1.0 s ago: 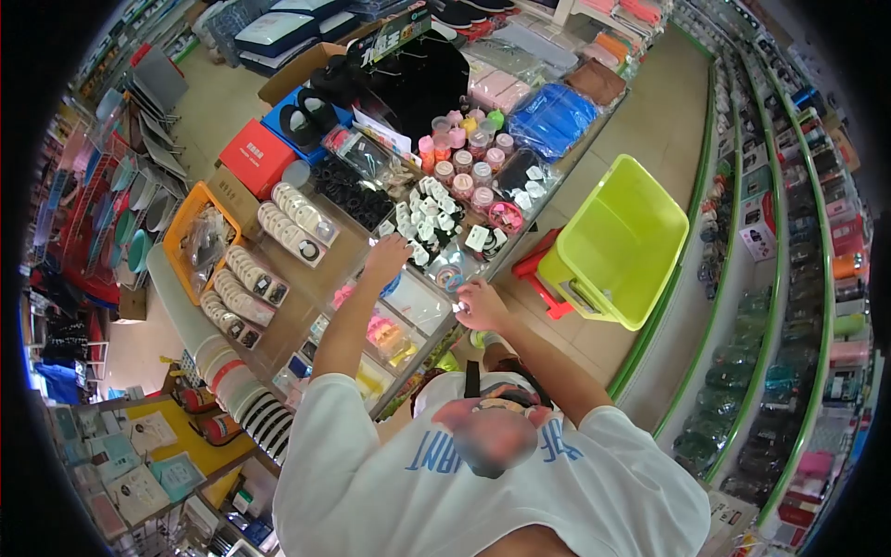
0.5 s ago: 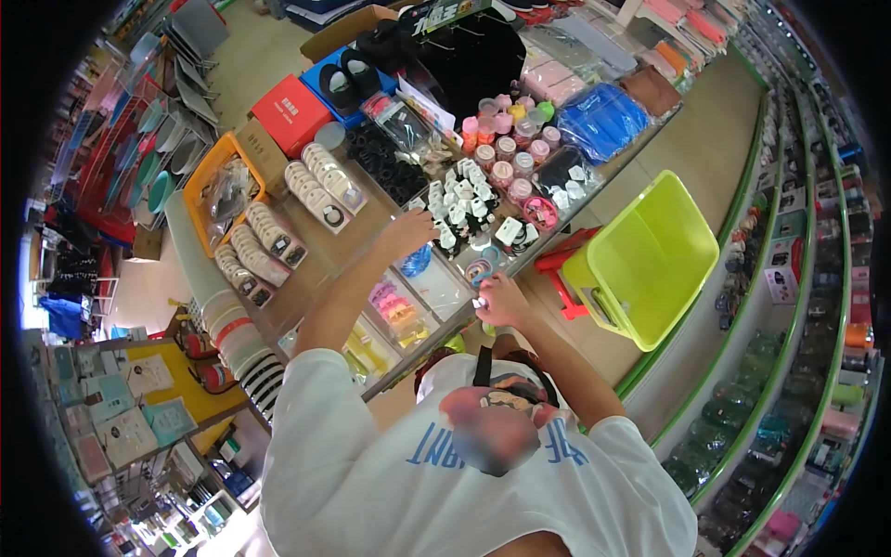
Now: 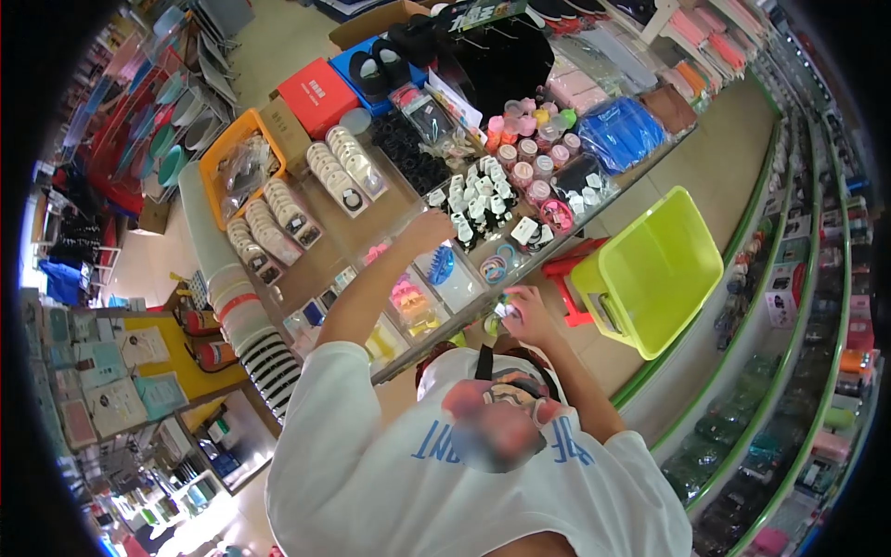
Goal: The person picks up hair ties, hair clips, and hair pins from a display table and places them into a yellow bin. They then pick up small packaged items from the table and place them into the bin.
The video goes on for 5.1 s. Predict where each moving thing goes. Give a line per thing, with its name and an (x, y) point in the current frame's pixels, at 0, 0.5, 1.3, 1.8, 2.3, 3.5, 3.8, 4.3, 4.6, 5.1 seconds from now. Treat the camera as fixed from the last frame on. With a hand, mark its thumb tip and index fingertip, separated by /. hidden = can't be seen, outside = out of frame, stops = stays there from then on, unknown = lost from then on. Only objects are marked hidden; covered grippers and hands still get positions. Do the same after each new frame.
olive green hair tie pack: (496, 322) (530, 359) (632, 371) (656, 382) (664, 339) (635, 293) stops
blue hair tie pack: (440, 263) (452, 243) (621, 340) (656, 301) hidden (626, 303) stops
left hand: (446, 237)/(446, 238) (435, 217)/(433, 211) (631, 305)/(631, 304) (671, 276)/(666, 278) (655, 294)/(651, 291) (615, 291)/(610, 293) (629, 289)/(623, 289) (504, 398)/(500, 401) (500, 433)/(501, 437) (393, 388)/(397, 388)
right hand: (508, 318)/(512, 313) (550, 355)/(547, 345) (653, 373)/(649, 369) (678, 379)/(673, 377) (679, 337)/(676, 338) (643, 300)/(639, 302) (644, 330)/(643, 329) (651, 340)/(651, 337) (608, 353)/(606, 351) (469, 280)/(473, 273)

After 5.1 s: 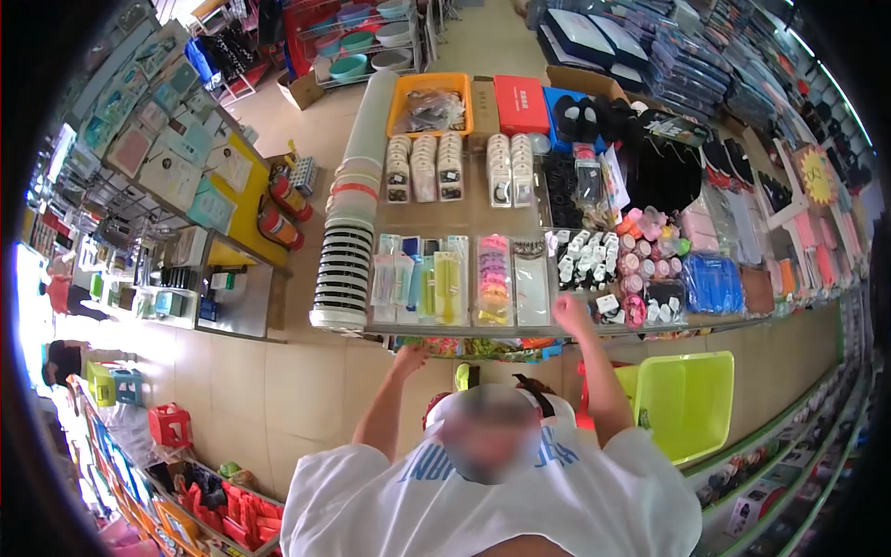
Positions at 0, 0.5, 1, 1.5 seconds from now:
grey hair accessory pack with white tag: (528, 249) (528, 249) (544, 255) (600, 301)
left hand: (424, 350)/(425, 354) (415, 411)/(419, 412) (493, 315)/(491, 299) (496, 322)/(495, 302)
right hand: (553, 305)/(557, 304) (553, 234)/(559, 237) (564, 248)/(564, 254) (612, 296)/(614, 298)

